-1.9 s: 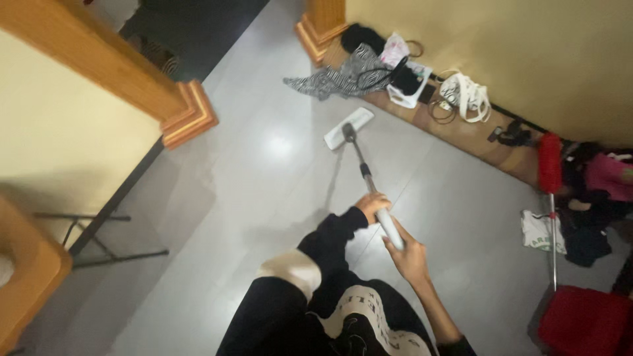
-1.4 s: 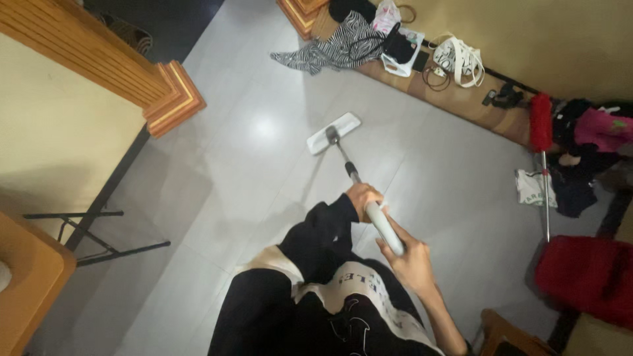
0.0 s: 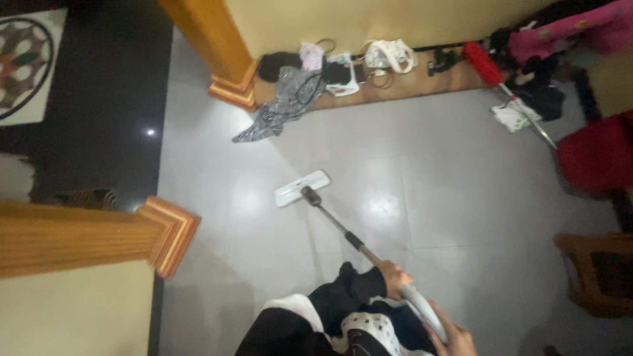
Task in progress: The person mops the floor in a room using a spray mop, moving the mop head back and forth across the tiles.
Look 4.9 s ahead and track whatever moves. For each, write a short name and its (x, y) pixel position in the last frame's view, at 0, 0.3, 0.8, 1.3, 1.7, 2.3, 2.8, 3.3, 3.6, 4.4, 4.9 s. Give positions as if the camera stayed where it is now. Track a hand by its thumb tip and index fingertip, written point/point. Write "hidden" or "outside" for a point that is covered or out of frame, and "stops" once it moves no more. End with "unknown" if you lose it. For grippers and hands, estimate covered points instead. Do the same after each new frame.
spray mop with flat white head: (353, 240) (327, 215) (333, 254) (322, 236) (344, 232) (317, 241) (310, 246) (334, 271) (338, 269) (363, 235) (394, 206)
left hand: (405, 298)/(404, 286) (371, 253)/(368, 247) (375, 282)/(365, 285) (360, 261)/(350, 260) (386, 251)/(378, 253) (360, 262)/(354, 262) (349, 261)/(341, 264) (371, 292)/(364, 295) (371, 290)/(362, 294) (392, 262)/(385, 262) (416, 238)/(409, 232)
right hand: (426, 326)/(432, 300) (380, 283)/(385, 257) (371, 338)/(387, 306) (365, 305)/(369, 278) (401, 297)/(403, 271) (372, 303)/(374, 278) (356, 310)/(362, 285) (382, 351)/(392, 326) (378, 352)/(388, 330) (387, 315)/(397, 291) (411, 286)/(431, 261)

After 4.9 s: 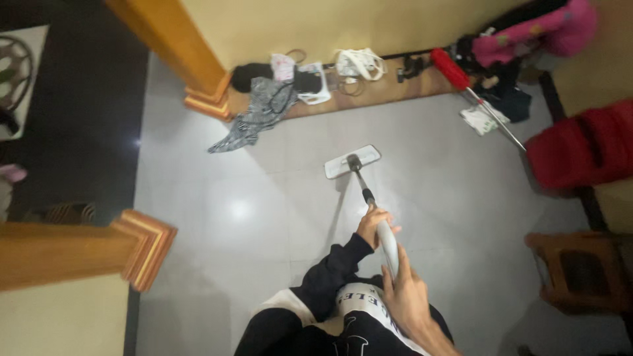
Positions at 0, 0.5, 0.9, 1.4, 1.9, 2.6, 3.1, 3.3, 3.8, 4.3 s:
spray mop with flat white head: (368, 196) (388, 164) (469, 182) (512, 160) (516, 138) (468, 175) (425, 202) (416, 233) (373, 257) (273, 246)
left hand: (393, 228)/(385, 222) (408, 189)/(411, 191) (494, 228)/(482, 223) (520, 196)/(524, 191) (528, 186)/(526, 177) (515, 229)/(506, 224) (490, 213)/(475, 216) (481, 222)/(469, 230) (414, 247)/(408, 250) (318, 233)/(314, 242)
right hand: (385, 270)/(402, 244) (411, 234)/(422, 206) (505, 264)/(523, 238) (559, 228)/(585, 193) (551, 208)/(568, 181) (556, 263)/(550, 226) (546, 250)/(526, 222) (537, 244)/(516, 225) (463, 270)/(440, 253) (340, 263)/(319, 243)

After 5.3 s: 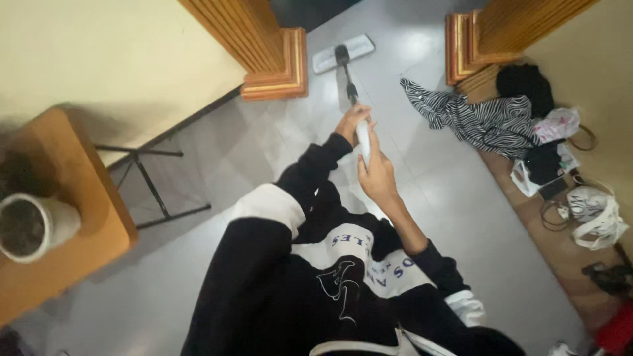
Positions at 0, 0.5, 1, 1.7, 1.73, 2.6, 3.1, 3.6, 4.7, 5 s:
spray mop with flat white head: (352, 92) (319, 97) (328, 92) (332, 95) (332, 96) (294, 154) (322, 280) (433, 289) outside outside
left hand: (372, 124)/(369, 116) (336, 144)/(328, 143) (332, 139)/(325, 137) (330, 147)/(323, 139) (329, 145)/(322, 138) (285, 189)/(285, 183) (297, 295)/(295, 291) (388, 289)/(397, 284) outside outside
right hand: (361, 158)/(374, 128) (301, 169)/(326, 138) (300, 162)/(320, 140) (295, 159)/(324, 136) (294, 159)/(321, 136) (234, 224)/(264, 207) (234, 314)/(264, 331) (352, 313)/(383, 324) outside outside

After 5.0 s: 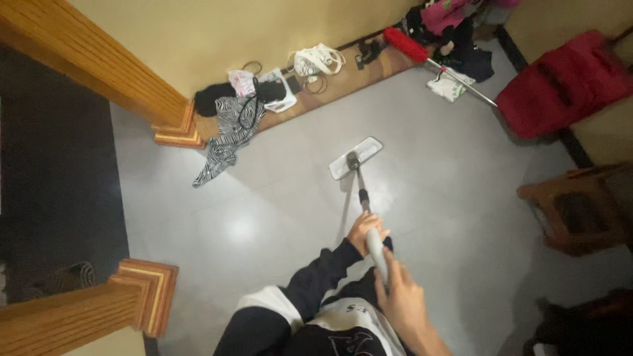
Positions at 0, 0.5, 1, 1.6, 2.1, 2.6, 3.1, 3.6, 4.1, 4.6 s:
spray mop with flat white head: (364, 197) (368, 157) (476, 160) (463, 171) (370, 205) (338, 263) (260, 292) (206, 279) (129, 262) (119, 260)
left hand: (387, 231)/(376, 234) (398, 185)/(391, 174) (502, 205)/(492, 196) (502, 199)/(491, 194) (418, 218)/(406, 222) (389, 246)/(380, 244) (311, 271)/(304, 280) (254, 258)/(246, 259) (181, 252)/(174, 252) (170, 261)/(158, 259)
right hand: (377, 274)/(387, 248) (401, 216)/(408, 189) (521, 230)/(535, 209) (547, 231)/(533, 198) (445, 258)/(428, 235) (421, 278)/(395, 257) (325, 309)/(303, 291) (253, 286)/(239, 268) (166, 273)/(155, 257) (156, 292)/(138, 272)

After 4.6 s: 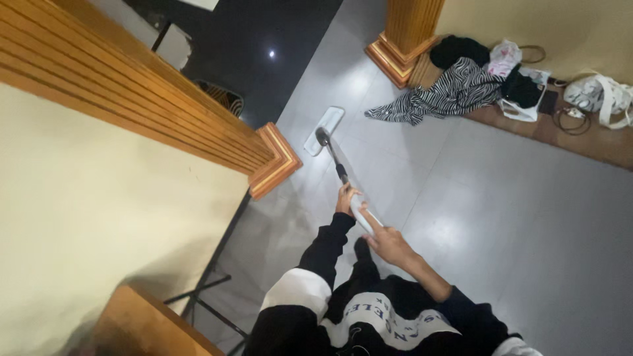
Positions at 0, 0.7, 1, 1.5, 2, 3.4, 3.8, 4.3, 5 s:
spray mop with flat white head: (341, 171) (432, 227) (444, 257) (464, 216) (463, 234) (570, 258) (537, 252) (495, 286) (491, 245)
left hand: (368, 200)/(361, 190) (443, 265)/(448, 254) (454, 311)/(454, 302) (473, 264)/(467, 253) (501, 282)/(492, 275) (560, 306)/(555, 294) (537, 297)/(537, 285) (529, 330)/(513, 316) (526, 259)/(520, 250)
right hand: (365, 238)/(364, 207) (412, 319)/(446, 292) (424, 355)/(450, 336) (446, 297)/(472, 277) (517, 335)/(532, 312) (552, 354)/(596, 345) (546, 355)/(574, 336) outside (568, 337)/(584, 314)

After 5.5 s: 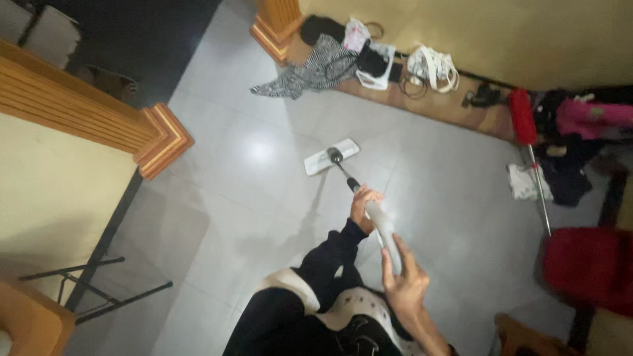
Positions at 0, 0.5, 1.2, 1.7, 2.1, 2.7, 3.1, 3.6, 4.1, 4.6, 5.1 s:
spray mop with flat white head: (353, 185) (383, 219) (502, 237) (598, 269) (620, 254) (514, 265) (400, 226) (358, 233) (291, 181) (228, 124) (172, 83)
left hand: (381, 204)/(378, 203) (410, 237)/(405, 232) (497, 273)/(506, 268) (586, 320)/(600, 310) (599, 307)/(613, 296) (558, 319)/(554, 299) (437, 249)/(425, 245) (411, 241)/(396, 244) (337, 186)/(331, 193) (257, 136)/(255, 141) (207, 101)/(202, 103)
right hand: (385, 250)/(396, 235) (423, 296)/(430, 265) (495, 325)/(517, 306) outside outside outside/(625, 342) (473, 297)/(463, 266) (446, 278)/(419, 253) (351, 218)/(344, 189) (274, 148)/(249, 133) (209, 104)/(184, 90)

